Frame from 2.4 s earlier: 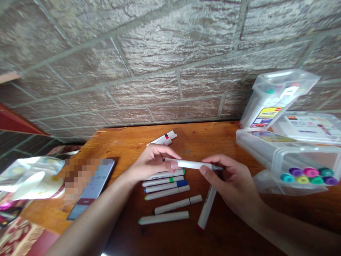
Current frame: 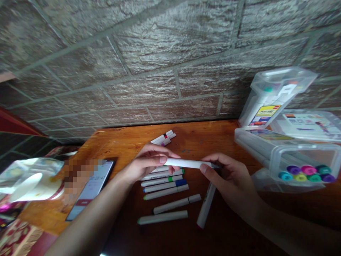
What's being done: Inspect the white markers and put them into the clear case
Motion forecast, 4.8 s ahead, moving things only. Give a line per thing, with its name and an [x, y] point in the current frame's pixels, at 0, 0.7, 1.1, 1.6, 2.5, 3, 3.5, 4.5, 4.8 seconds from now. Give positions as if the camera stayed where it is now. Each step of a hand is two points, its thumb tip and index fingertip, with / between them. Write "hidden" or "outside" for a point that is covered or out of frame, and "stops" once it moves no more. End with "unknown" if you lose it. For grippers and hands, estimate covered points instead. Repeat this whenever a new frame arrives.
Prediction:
left hand: [168, 162]/[180, 159] [175, 162]/[182, 159] [180, 167]/[182, 161] [180, 167]/[183, 161] [180, 164]/[183, 157] [179, 167]/[183, 160] [174, 164]/[181, 159] [170, 161]/[181, 157] [170, 160]/[181, 157]

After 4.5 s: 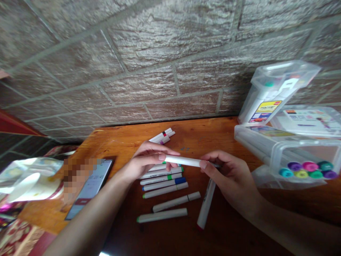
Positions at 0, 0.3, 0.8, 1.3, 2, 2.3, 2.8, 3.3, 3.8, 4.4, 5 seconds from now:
left hand: [168, 159]/[180, 154] [168, 158]/[180, 154] [166, 155]/[179, 153] [169, 148]/[178, 147] [175, 154]/[179, 150] [177, 158]/[177, 154] [179, 163]/[175, 159] [179, 163]/[175, 160] [178, 161]/[176, 158] [174, 159]/[177, 157] [178, 162]/[175, 160]

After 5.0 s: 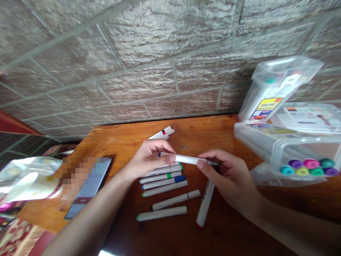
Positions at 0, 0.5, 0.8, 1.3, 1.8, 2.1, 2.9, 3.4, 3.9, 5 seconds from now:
left hand: [178, 161]/[174, 159] [178, 160]/[175, 157] [177, 164]/[176, 157] [177, 166]/[176, 157] [178, 162]/[176, 157] [178, 161]/[177, 156] [171, 158]/[178, 153] [169, 156]/[178, 152] [167, 156]/[178, 151] [164, 151]/[178, 150]

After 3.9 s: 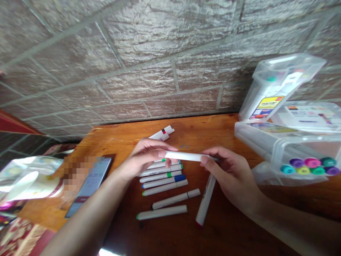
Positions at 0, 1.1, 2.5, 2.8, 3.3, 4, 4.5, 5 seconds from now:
left hand: [167, 155]/[178, 150] [164, 150]/[178, 149] [174, 152]/[177, 149] [176, 154]/[177, 150] [178, 158]/[176, 154] [178, 159]/[176, 155] [178, 157]/[176, 154] [177, 156]/[176, 153]

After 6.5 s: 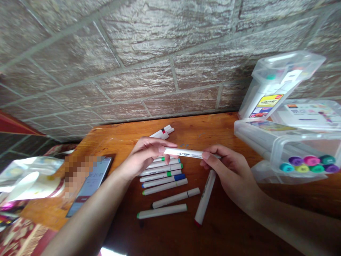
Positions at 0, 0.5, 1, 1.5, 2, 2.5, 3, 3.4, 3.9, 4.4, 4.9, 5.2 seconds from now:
left hand: [167, 151]/[177, 146] [165, 150]/[177, 146] [166, 146]/[178, 142] [166, 144]/[177, 143] [172, 150]/[177, 146] [177, 157]/[175, 151] [176, 153]/[176, 151] [172, 153]/[176, 149] [175, 161]/[176, 150] [175, 161]/[175, 152] [175, 156]/[176, 151] [174, 156]/[177, 150]
right hand: [202, 153]/[203, 162] [202, 152]/[203, 162] [200, 156]/[200, 150] [200, 155]/[200, 154] [199, 156]/[199, 154] [198, 159]/[198, 156] stops

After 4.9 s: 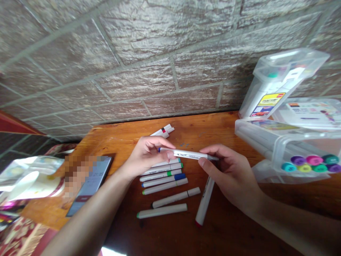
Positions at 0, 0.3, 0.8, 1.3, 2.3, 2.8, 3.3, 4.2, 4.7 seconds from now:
left hand: [176, 156]/[176, 151] [174, 155]/[177, 150] [165, 156]/[175, 149] [161, 159]/[175, 150] [163, 147]/[175, 143] [168, 151]/[173, 144] [168, 149]/[172, 141] stops

